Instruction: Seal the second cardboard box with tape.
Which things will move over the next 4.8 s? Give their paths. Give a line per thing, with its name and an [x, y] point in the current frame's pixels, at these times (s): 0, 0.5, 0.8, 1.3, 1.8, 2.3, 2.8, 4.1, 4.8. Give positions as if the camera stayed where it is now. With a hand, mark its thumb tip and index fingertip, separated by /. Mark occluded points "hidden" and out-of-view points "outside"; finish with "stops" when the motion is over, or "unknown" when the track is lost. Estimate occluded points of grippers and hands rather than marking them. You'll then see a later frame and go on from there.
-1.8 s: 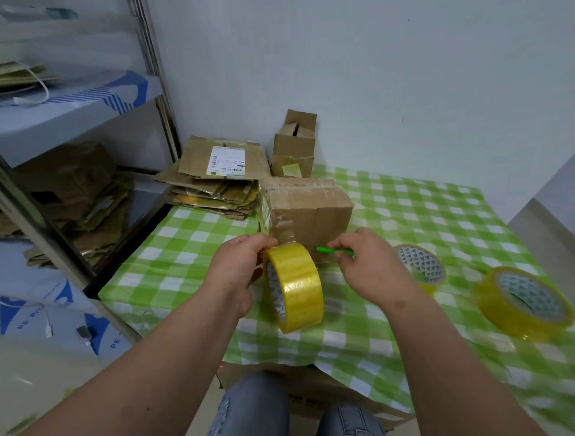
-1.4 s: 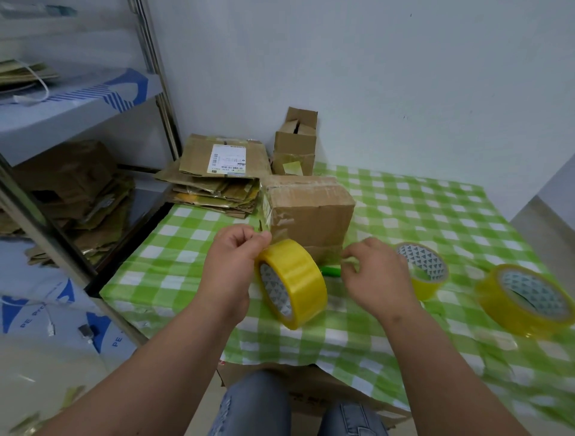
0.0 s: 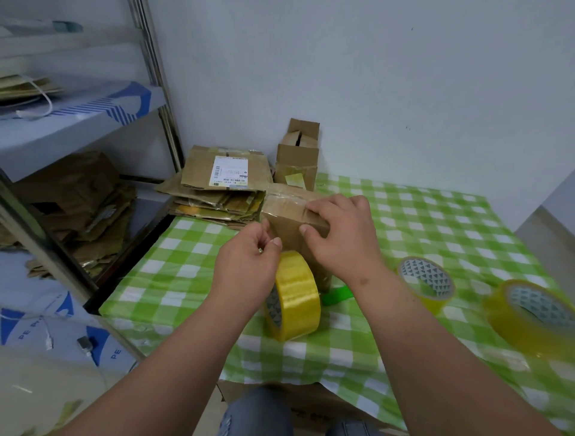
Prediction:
yellow packing tape roll: [292, 296] [288, 292] [289, 299] [219, 319] [300, 311] [333, 298] [372, 282] [388, 254] [366, 266]
small taped cardboard box with barcode label: [299, 229] [298, 217] [308, 227] [296, 244] [306, 242] stops
left hand: [277, 239]/[269, 253] [280, 234]/[267, 246] [278, 242]/[272, 254] [231, 247]/[223, 255] [267, 238]/[264, 257] [243, 212]/[249, 228] [228, 206]/[214, 214] [241, 223]/[216, 207] [260, 241]/[252, 230]
right hand: [302, 225]/[307, 203] [300, 244]/[325, 197] [291, 240]/[329, 197] [304, 243]/[314, 234] [330, 290]/[318, 311] [346, 307]/[363, 315] [396, 247]/[397, 268] [388, 207]/[397, 229] [361, 226]/[376, 242]

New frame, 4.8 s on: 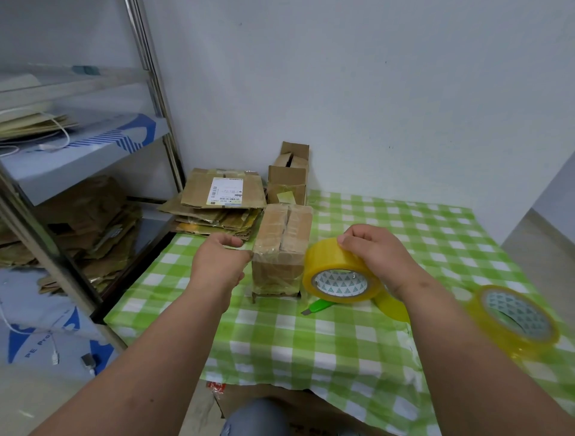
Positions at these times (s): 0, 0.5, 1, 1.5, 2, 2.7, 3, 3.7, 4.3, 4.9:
yellow packing tape roll: [341, 272] [333, 277] [331, 280] [319, 289] [327, 289] [324, 293] [323, 292] [316, 283] [285, 298] [279, 308]
small taped cardboard box with barcode label: [281, 249] [278, 249] [281, 251] [280, 249] [280, 251] [278, 249] [279, 246] [287, 236] [295, 246] [294, 249]
left hand: [249, 252]/[242, 243] [259, 231]/[257, 250] [268, 246]/[266, 224] [260, 249]/[251, 218] [247, 251]/[243, 255] [254, 251]/[247, 257] [259, 253]/[257, 224] [290, 241]/[254, 204] [285, 249]/[259, 212] [283, 240]/[253, 210]
right hand: [336, 236]/[350, 251] [334, 240]/[345, 258] [335, 242]/[321, 248] [282, 254]/[306, 248] [307, 260]/[308, 264] [286, 261]/[308, 261] [291, 256]/[306, 261] [323, 270]/[307, 246] [278, 291]/[292, 272] [281, 310]/[277, 298]

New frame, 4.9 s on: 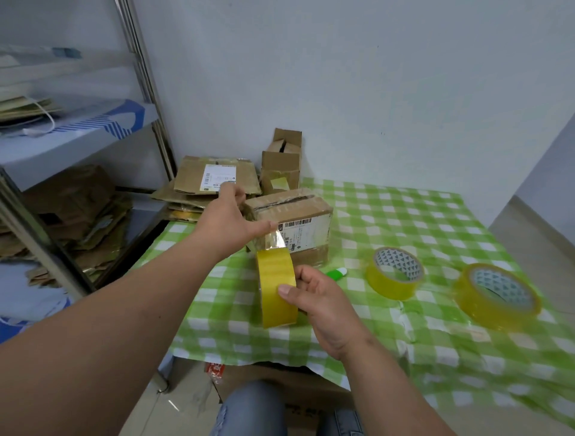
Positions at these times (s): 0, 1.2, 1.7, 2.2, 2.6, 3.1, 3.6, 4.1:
yellow packing tape roll: [277, 288] [274, 284] [275, 285] [276, 286] [276, 285] [276, 285] [266, 286] [265, 291]
green utility knife: [335, 274] [323, 284] [303, 238] [289, 237] [274, 237] [267, 238] [282, 238] [311, 255]
left hand: [278, 223]/[248, 194] [270, 246]/[268, 245] [267, 248]/[265, 247] [270, 245]/[266, 246] [272, 244]/[267, 246] [269, 248]/[263, 249] [264, 250]/[263, 247] [266, 253]/[269, 249]
right hand: [279, 289]/[274, 279] [341, 286]/[331, 275] [309, 238]/[299, 234] [284, 236]/[282, 232] [277, 234]/[279, 238] [272, 233]/[275, 237] [287, 234]/[289, 242] [316, 253]/[315, 258]

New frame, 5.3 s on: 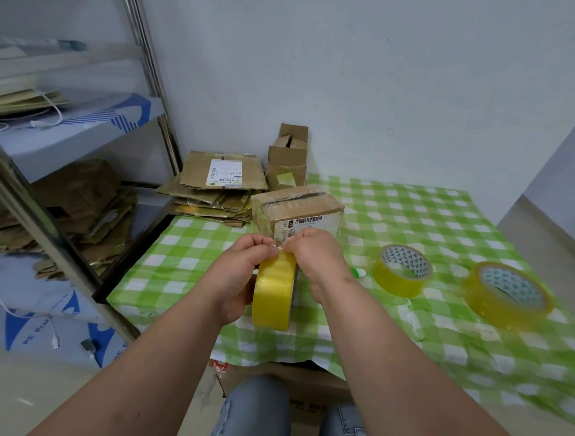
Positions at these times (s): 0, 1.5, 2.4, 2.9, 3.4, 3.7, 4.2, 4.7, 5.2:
yellow packing tape roll: [274, 289] [287, 272] [289, 275] [288, 275] [294, 271] [293, 272] [296, 270] stops
small taped cardboard box with barcode label: [297, 221] [300, 218] [287, 221] [295, 221] [292, 220] [290, 215] [298, 215] [292, 220] [285, 222]
left hand: [279, 253]/[279, 247] [278, 230]/[279, 200] [259, 211]/[250, 196] [263, 226]/[270, 209] [265, 221]/[267, 214] [280, 189]/[249, 187] [295, 203]/[267, 186] [276, 210]/[242, 182] [260, 211]/[257, 200]
right hand: [287, 245]/[285, 244] [318, 228]/[315, 231] [328, 228]/[321, 233] [319, 226]/[317, 233] [328, 222]/[325, 222] stops

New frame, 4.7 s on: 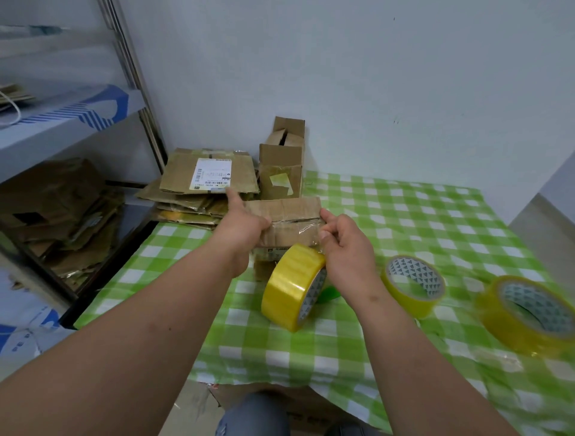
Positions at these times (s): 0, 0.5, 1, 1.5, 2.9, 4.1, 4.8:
yellow packing tape roll: [295, 287] [293, 289] [290, 288] [294, 295] [273, 286] [270, 295] [270, 295]
small taped cardboard box with barcode label: [284, 233] [277, 233] [282, 228] [278, 233] [278, 233] [276, 215] [327, 185]
left hand: [266, 218]/[229, 187] [249, 220]/[246, 206] [260, 214]/[247, 199] [295, 260]/[295, 247] [227, 305]/[222, 311] [268, 205]/[249, 196] [292, 201]/[300, 160]
right hand: [320, 231]/[317, 236] [322, 236]/[318, 239] [321, 242]/[315, 250] [309, 246]/[328, 224] [244, 333]/[254, 312] [287, 203]/[299, 197] [366, 194]/[360, 200]

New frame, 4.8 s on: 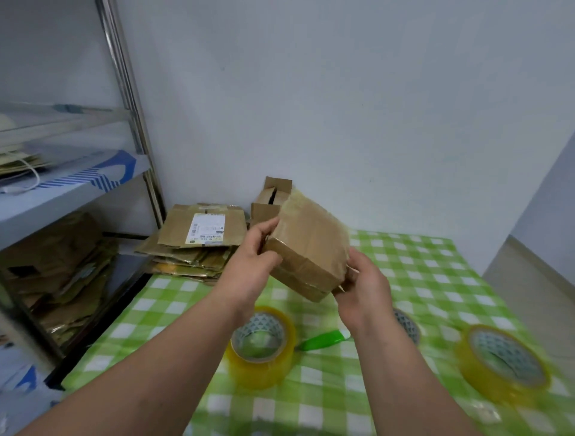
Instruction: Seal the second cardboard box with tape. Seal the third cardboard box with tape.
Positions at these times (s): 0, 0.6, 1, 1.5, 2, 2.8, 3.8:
small taped cardboard box with barcode label: [307, 245] [313, 234] [335, 222] [328, 206] [307, 213] [299, 216] [299, 216]
flattened cardboard box with white shipping label: [204, 227] [204, 227] [204, 227] [204, 227] [204, 227] [206, 226] [198, 204]
left hand: [278, 258]/[285, 222] [272, 243]/[280, 236] [288, 223]/[282, 205] [271, 224]/[253, 195] [266, 217]/[261, 208] [198, 242]/[190, 216] [152, 229]/[144, 217]
right hand: [343, 250]/[339, 256] [331, 254]/[342, 247] [331, 243]/[352, 235] [306, 228]/[346, 223] [315, 239]/[323, 228] [247, 250]/[249, 238] [203, 227]/[226, 219]

